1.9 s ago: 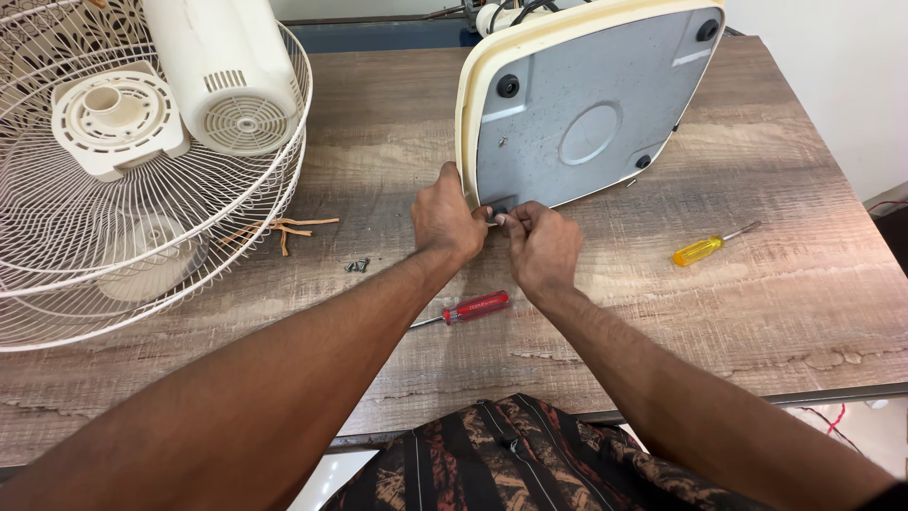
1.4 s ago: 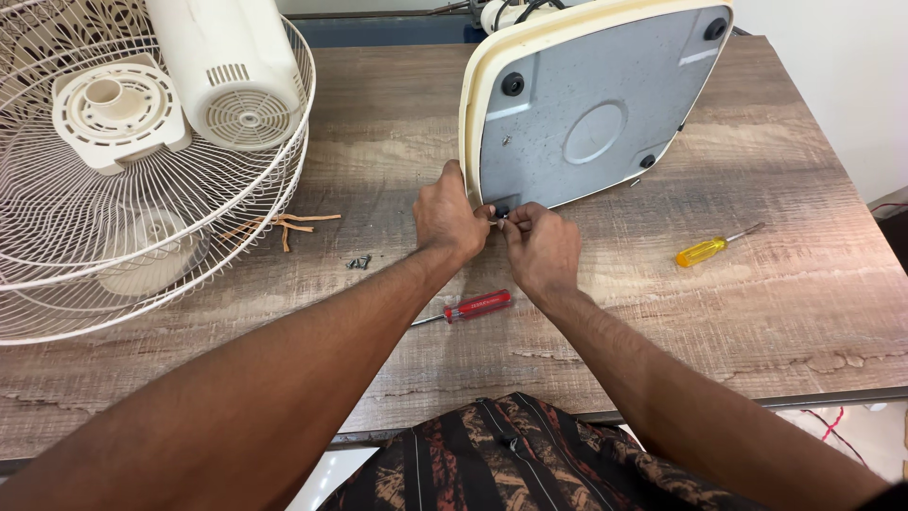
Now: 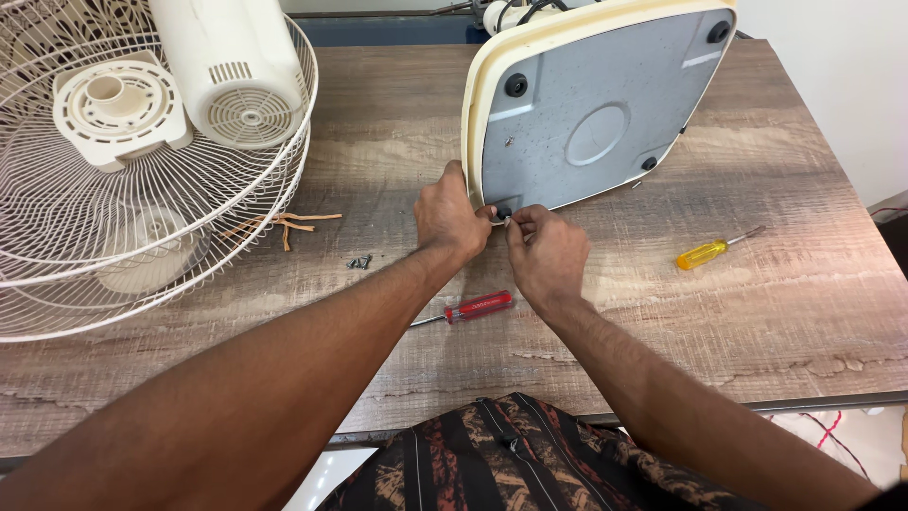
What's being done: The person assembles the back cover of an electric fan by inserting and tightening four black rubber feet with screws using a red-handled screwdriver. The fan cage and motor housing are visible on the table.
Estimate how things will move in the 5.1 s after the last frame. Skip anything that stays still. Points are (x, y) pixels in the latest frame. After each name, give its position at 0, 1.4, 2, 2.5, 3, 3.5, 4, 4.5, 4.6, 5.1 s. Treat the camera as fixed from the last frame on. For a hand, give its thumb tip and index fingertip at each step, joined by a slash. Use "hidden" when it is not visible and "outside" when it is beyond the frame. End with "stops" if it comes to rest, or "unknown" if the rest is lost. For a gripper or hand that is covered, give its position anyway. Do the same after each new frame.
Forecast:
red-handled screwdriver: (464, 309) (464, 309) (464, 309) (464, 309) (461, 302) (484, 302) (548, 313) (559, 319) (559, 316) (556, 312)
left hand: (494, 213)/(467, 186) (495, 211)/(470, 182) (495, 210)/(467, 177) (492, 213)/(470, 174) (452, 264)/(439, 248) (460, 278)/(443, 277) (515, 265)/(509, 251) (528, 269)/(528, 265) stops
right hand: (510, 222)/(517, 219) (508, 226)/(518, 222) (525, 215)/(511, 230) (516, 217)/(507, 221) (482, 305)/(472, 266) (502, 304)/(497, 284) (544, 324)/(539, 308) (553, 320)/(548, 317) stops

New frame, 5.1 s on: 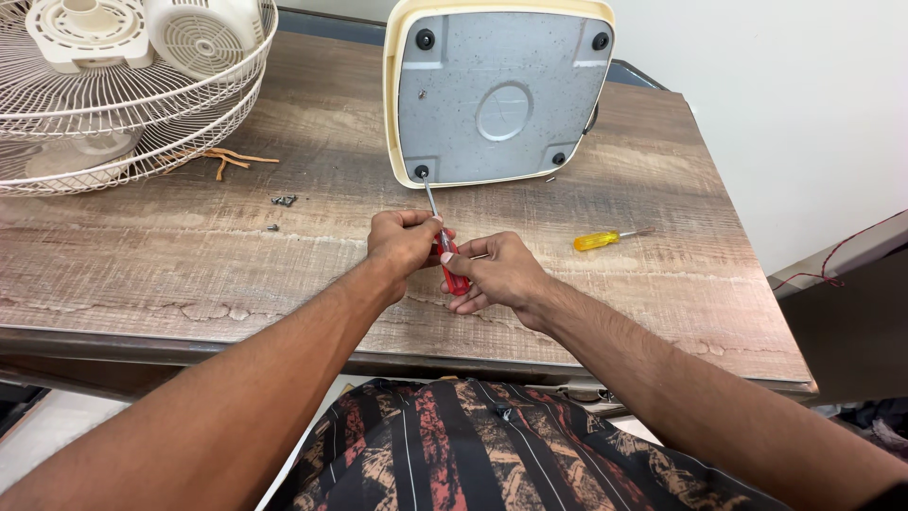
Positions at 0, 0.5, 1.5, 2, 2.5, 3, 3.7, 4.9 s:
red-handled screwdriver: (447, 250) (448, 248) (449, 247) (449, 228) (461, 230) (460, 229) (457, 227) (460, 220)
left hand: (437, 220)/(442, 225) (436, 222)/(440, 224) (435, 220)/(441, 222) (440, 210)/(442, 216) (450, 215)/(450, 206) (451, 213)/(452, 209) (447, 213)/(444, 201) (450, 205)/(453, 203)
right hand: (447, 259)/(450, 267) (449, 259)/(452, 265) (449, 256)/(452, 264) (452, 250)/(470, 256) (490, 227)/(453, 257) (461, 253)/(480, 236) (453, 260)/(492, 221) (461, 245)/(492, 222)

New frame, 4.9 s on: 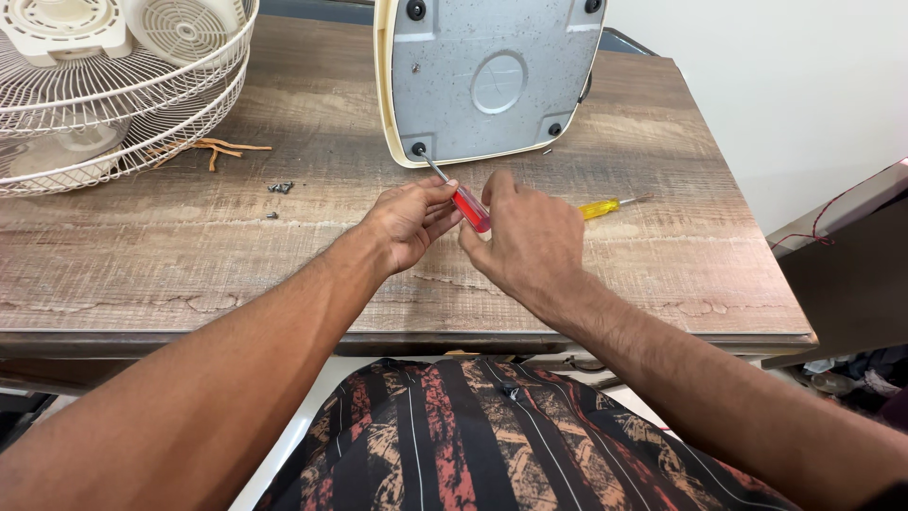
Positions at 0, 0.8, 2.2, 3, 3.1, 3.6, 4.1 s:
right hand: (468, 226)/(498, 202) (467, 178)/(475, 210) (470, 199)/(499, 220) (455, 218)/(491, 199) (456, 215)/(492, 209) (480, 201)/(455, 217) (456, 221)/(478, 231)

